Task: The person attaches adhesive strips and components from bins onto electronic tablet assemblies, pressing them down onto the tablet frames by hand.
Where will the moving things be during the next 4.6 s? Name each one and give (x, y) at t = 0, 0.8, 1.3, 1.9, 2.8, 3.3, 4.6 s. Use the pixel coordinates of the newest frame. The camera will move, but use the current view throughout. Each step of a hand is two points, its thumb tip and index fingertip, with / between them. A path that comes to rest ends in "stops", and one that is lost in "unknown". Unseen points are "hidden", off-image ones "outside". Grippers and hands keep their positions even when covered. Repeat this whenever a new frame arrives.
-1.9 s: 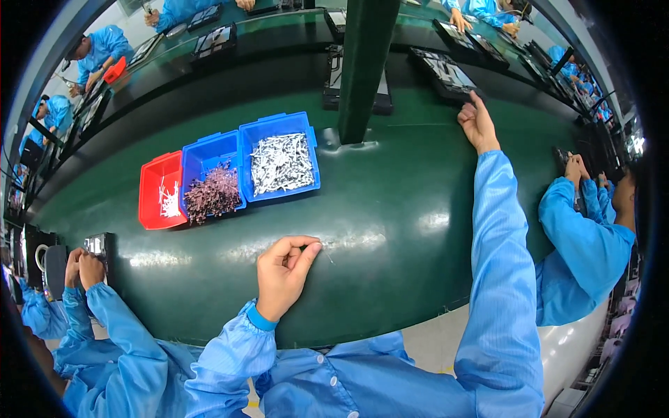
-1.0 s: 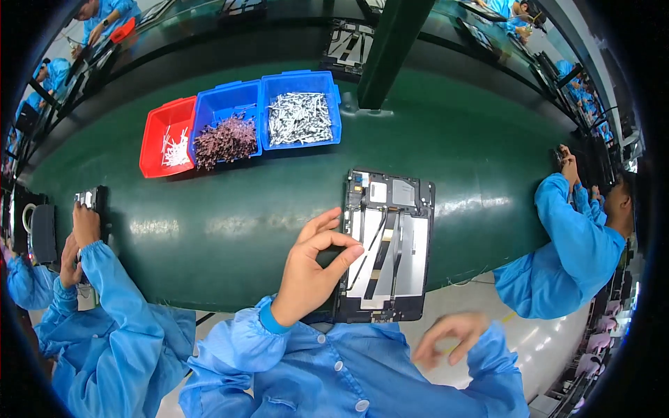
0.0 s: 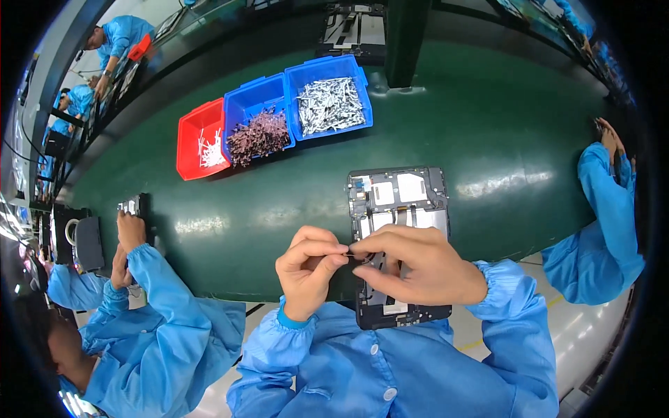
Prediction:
small pink-backed component: (351, 254) (362, 219) (354, 220) (352, 222) (352, 225) (356, 218) hidden
left hand: (345, 257)/(342, 249) (339, 236)/(328, 209) (344, 220)/(341, 220) (346, 223)/(342, 224) (346, 227)/(341, 226) (352, 220)/(344, 211) (352, 212)/(343, 216)
right hand: (365, 275)/(359, 254) (372, 225)/(373, 220) (370, 228)/(371, 222) (367, 229)/(370, 224) (368, 230)/(371, 225) (381, 222)/(386, 218) (343, 119)/(342, 117)

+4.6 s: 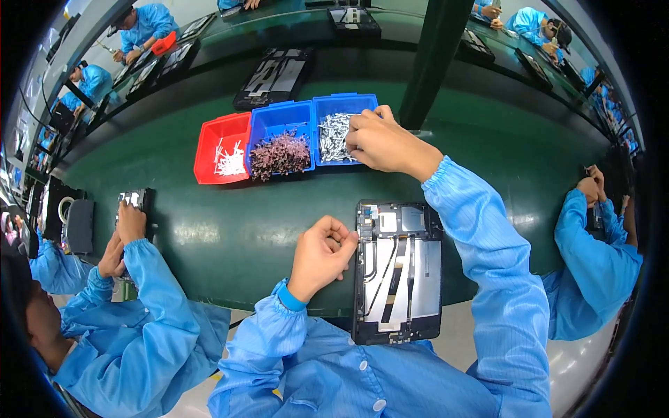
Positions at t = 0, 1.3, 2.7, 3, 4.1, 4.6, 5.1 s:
black tablet assembly: (398, 272) (398, 272) (399, 274) (399, 273) (323, 221) stops
small white strip: (348, 149) (354, 233) (429, 238) (435, 229) (368, 280) (363, 284) (367, 287)
left hand: (356, 236)/(347, 240) (343, 229)/(348, 230) (383, 259)/(374, 245) (388, 250)/(380, 243) (344, 254)/(340, 253) (343, 257)/(340, 253) (340, 261)/(336, 253)
right hand: (356, 152)/(356, 150) (367, 236)/(367, 233) (431, 238)/(433, 241) (437, 230)/(440, 232) (372, 281)/(375, 276) (366, 286)/(370, 281) (371, 287)/(380, 287)

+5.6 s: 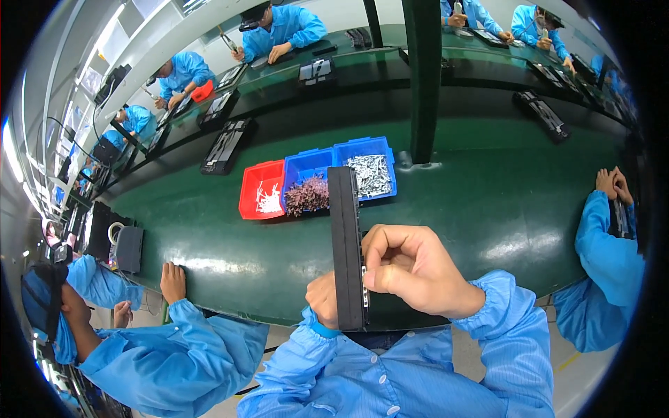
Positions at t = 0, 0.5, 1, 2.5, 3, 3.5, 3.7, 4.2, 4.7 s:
black tablet assembly: (347, 249) (350, 247) (349, 248) (392, 248) (454, 160) (383, 115) stops
black tablet assembly: (541, 115) (541, 115) (541, 115) (541, 115) (541, 115) (541, 115) (499, 105) (481, 109) (475, 197)
left hand: (362, 278)/(361, 269) (363, 278)/(360, 265) (364, 274)/(361, 259) (382, 262)/(377, 241) (401, 265)/(395, 250) (396, 270)/(397, 262) (402, 269)/(402, 261) (391, 259)/(392, 254) (328, 216)/(321, 202)
right hand: (366, 282)/(374, 278) (371, 274)/(375, 259) (367, 293)/(369, 260) (459, 300)/(447, 282) (513, 172)/(508, 185) (500, 137)/(508, 135) (524, 128)/(527, 131) (518, 123)/(517, 129) (502, 244)/(490, 269)

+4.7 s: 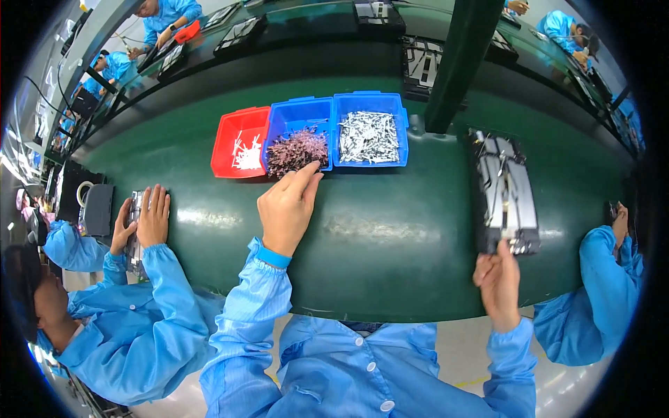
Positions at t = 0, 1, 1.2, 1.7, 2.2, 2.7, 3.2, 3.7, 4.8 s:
black tablet assembly: (504, 192) (415, 266) (415, 264) (415, 263) (401, 282) stops
small pink-backed component: hidden (307, 168) (306, 172) (350, 222) (394, 262) (374, 264) (374, 261) (369, 247) (368, 248)
left hand: (320, 178)/(314, 161) (301, 174)/(298, 168) (303, 181)/(300, 175) (343, 229)/(344, 220) (386, 271)/(388, 260) (368, 271)/(368, 259) (360, 265)/(364, 252) (362, 245)/(359, 245) (360, 250)/(358, 248)
right hand: (508, 241)/(491, 264) (449, 265)/(446, 249) (448, 191)/(452, 175) (434, 203)/(436, 187) (428, 237)/(438, 214) (382, 277)/(384, 256) (386, 268)/(388, 262) (382, 256)/(385, 252) (380, 257)/(383, 253)

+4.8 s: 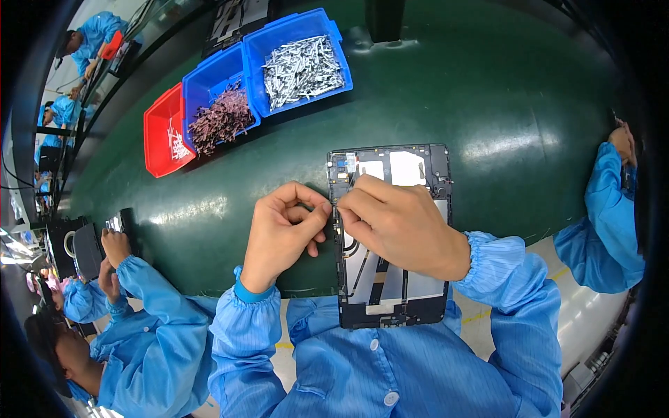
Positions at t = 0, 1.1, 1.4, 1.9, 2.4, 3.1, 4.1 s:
small white strip: hidden hidden hidden (305, 70) (321, 191) (304, 198) (422, 186)
left hand: (327, 209)/(324, 208) (340, 200)/(330, 197) (330, 189)/(321, 203) (329, 188)/(319, 199) (305, 194)/(310, 191) (301, 200)/(304, 207) (381, 238)/(382, 221)
right hand: (350, 217)/(352, 211) (350, 115)/(356, 108) (314, 73)/(314, 74) (316, 76)/(319, 71) (341, 201)/(346, 192) (338, 213)/(333, 206) (424, 186)/(429, 186)

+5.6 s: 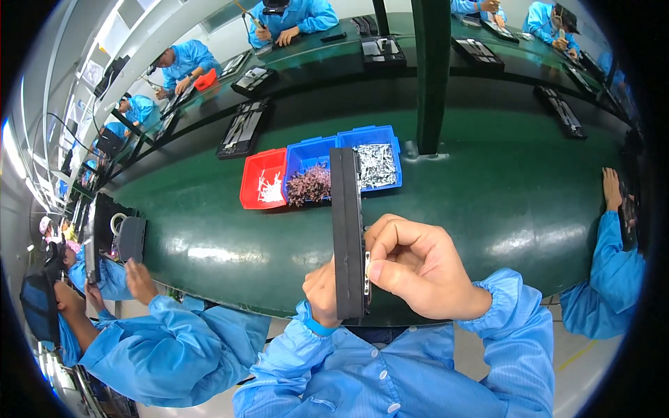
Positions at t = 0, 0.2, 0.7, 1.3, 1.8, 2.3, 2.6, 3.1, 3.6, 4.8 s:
black tablet assembly: (348, 233) (352, 234) (354, 238) (359, 239) (351, 238) (351, 240) (356, 240) (356, 235) (357, 235) (507, 197)
small white strip: (367, 273) (370, 275) (373, 280) (379, 281) (370, 280) (370, 282) (374, 282) (374, 277) (374, 273) hidden
left hand: (360, 276)/(353, 257) (359, 274)/(353, 254) (361, 274)/(354, 249) (367, 273)/(353, 245) (360, 272)/(350, 246) (363, 274)/(344, 242) (367, 271)/(346, 242) (362, 270)/(351, 238) (369, 270)/(346, 238) (413, 277)/(406, 247)
right hand: (372, 271)/(378, 272) (375, 274)/(382, 276) (377, 279)/(386, 280) (381, 267)/(383, 266) (373, 283)/(375, 256) (374, 288)/(375, 252) (377, 265)/(374, 249) (377, 277)/(372, 238) (380, 275)/(377, 239) (542, 234)/(529, 236)

